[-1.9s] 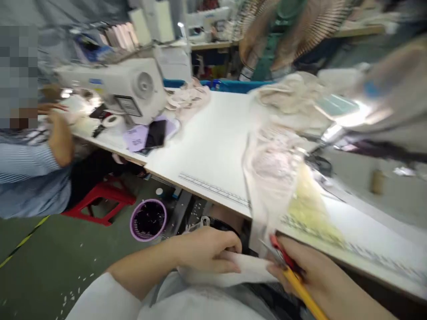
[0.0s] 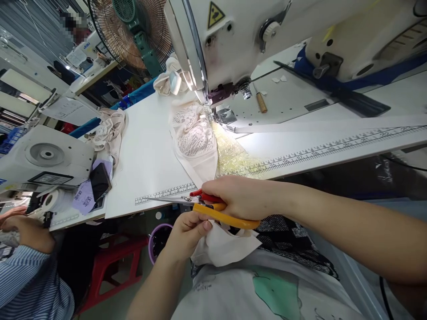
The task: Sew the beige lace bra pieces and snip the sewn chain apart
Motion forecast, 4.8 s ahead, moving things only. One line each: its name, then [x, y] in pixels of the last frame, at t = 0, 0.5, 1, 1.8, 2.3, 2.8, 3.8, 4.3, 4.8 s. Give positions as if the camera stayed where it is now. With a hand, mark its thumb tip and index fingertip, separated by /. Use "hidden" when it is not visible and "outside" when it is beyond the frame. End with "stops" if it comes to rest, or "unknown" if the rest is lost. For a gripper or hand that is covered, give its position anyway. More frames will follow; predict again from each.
red and yellow handled scissors: [203, 204] [263, 228] [250, 242] [252, 231] [259, 221] [265, 210] [264, 224] [251, 234] [261, 241]
beige lace bra piece: [222, 246] [219, 246] [225, 253] [224, 251] [221, 241] [218, 232] [229, 239] [224, 241] [218, 251]
left hand: [210, 223]/[219, 221] [206, 220]/[206, 228] [215, 221]/[210, 232] [218, 224]/[217, 238] unknown
right hand: [214, 219]/[221, 207] [237, 246]/[249, 227] [242, 267]/[257, 257] [243, 258]/[262, 249] unknown

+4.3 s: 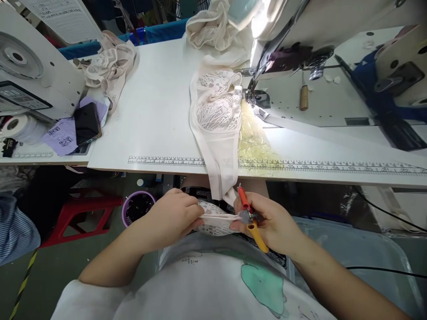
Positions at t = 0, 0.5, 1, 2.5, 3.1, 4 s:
red and yellow handled scissors: [249, 220] [261, 229] [267, 227] [300, 222] [248, 225] [263, 265]
beige lace bra piece: [217, 220] [214, 227] [224, 226] [244, 214] [204, 233] [204, 250]
left hand: [201, 219]/[197, 220] [190, 212]/[186, 215] [219, 204]/[216, 205] [240, 211]/[236, 218] [197, 213]/[197, 212] [180, 274]/[161, 275]
right hand: [230, 222]/[245, 218] [237, 225]/[248, 229] [247, 229]/[252, 231] [254, 211]/[269, 215] [231, 236]/[240, 229] [242, 269]/[256, 274]

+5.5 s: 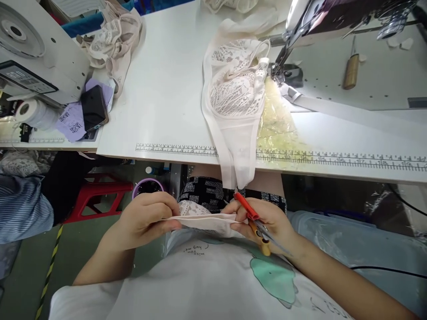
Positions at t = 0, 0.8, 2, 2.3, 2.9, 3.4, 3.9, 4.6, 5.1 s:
red and yellow handled scissors: [259, 226] [253, 240] [272, 238] [275, 239] [272, 227] [260, 229] [261, 257] [248, 237] [256, 236]
beige lace bra piece: [202, 219] [206, 209] [214, 214] [214, 213] [218, 214] [218, 212] [221, 214] [220, 229] [221, 223]
left hand: [180, 224]/[173, 230] [177, 215]/[178, 223] [195, 226]/[199, 230] [190, 227]/[188, 241] [189, 210]/[195, 205] [195, 214]/[204, 217] [197, 229]/[187, 227] [203, 238]/[192, 240] unknown
right hand: [231, 223]/[239, 226] [239, 223]/[236, 225] [252, 224]/[249, 227] [253, 225]/[250, 227] [253, 222]/[252, 221] [245, 221]/[249, 224] [259, 241]/[248, 241] [243, 237]/[248, 245] unknown

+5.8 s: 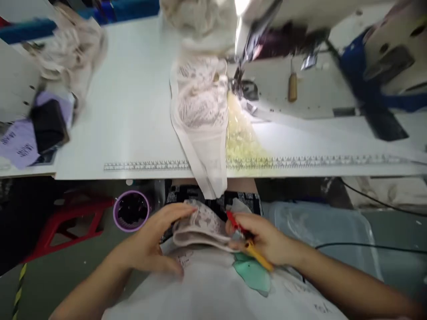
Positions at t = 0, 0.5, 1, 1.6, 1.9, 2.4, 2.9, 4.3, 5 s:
red and yellow handled scissors: [247, 244] [245, 242] [235, 247] [240, 244] [243, 252] [247, 255] [245, 260] [255, 243] [278, 221]
beige lace bra piece: [202, 229] [204, 216] [196, 219] [194, 226] [195, 229] [193, 229] [194, 231] [218, 240] [235, 248]
left hand: [187, 272]/[193, 227] [194, 222]/[195, 222] [190, 227]/[189, 227] [188, 234]/[185, 235] [186, 232]/[181, 233] [173, 245]/[180, 245] [170, 249]/[182, 249] [209, 230]/[208, 232] [230, 232]/[236, 232]
right hand: [228, 245]/[239, 246] [234, 239]/[234, 235] [226, 233]/[226, 235] [223, 235]/[227, 240] [225, 242]/[228, 246] [227, 240]/[225, 242] [230, 244]/[221, 244] [239, 246]/[240, 249] [243, 225]/[246, 225]

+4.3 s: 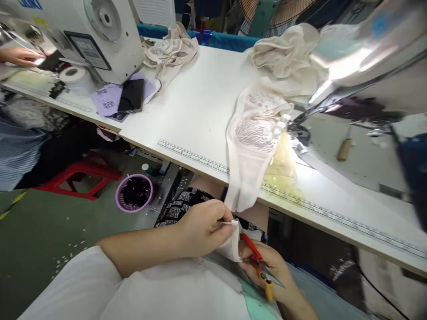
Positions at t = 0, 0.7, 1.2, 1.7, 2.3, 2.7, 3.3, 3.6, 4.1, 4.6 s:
red and yellow handled scissors: [261, 266] [306, 245] [315, 275] [309, 245] [279, 261] [273, 255] [265, 247] [275, 239] [240, 243] [257, 246]
beige lace bra piece: [229, 243] [252, 252] [252, 254] [253, 255] [241, 246] [235, 244] [231, 242] [228, 236] [216, 222] [215, 233]
left hand: [232, 226]/[229, 228] [251, 237]/[257, 240] [264, 239]/[250, 248] [261, 239]/[243, 247] [251, 226]/[237, 232] [248, 223]/[236, 227] [242, 221]/[226, 225] [243, 218]/[227, 223] [223, 204]/[221, 209] [222, 203]/[221, 210]
right hand: [242, 262]/[243, 263] [265, 236]/[272, 236] [271, 240]/[287, 255] [263, 233]/[276, 236] [289, 287]/[272, 268] [271, 276]/[275, 267] [250, 248]/[267, 258] [244, 242]/[256, 235] [235, 237]/[232, 237] [235, 235]/[238, 238]

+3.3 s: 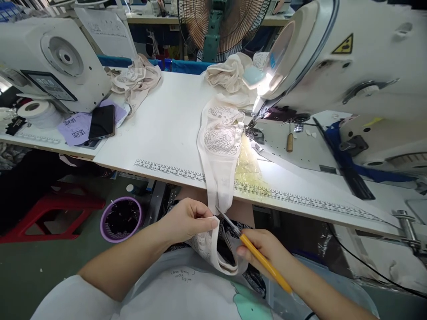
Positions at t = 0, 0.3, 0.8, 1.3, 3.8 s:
red and yellow handled scissors: [248, 244] [253, 234] [226, 247] [241, 245] [317, 159]
beige lace bra piece: [215, 247] [212, 242] [201, 231] [201, 242] [203, 170]
left hand: [221, 224]/[208, 232] [219, 221]/[208, 229] [200, 212]/[201, 217] [200, 211]/[201, 218] [184, 122]/[180, 124]
right hand: [235, 249]/[253, 254] [228, 243]/[238, 235] [222, 241]/[219, 242] [221, 239]/[225, 242] [260, 167]/[263, 153]

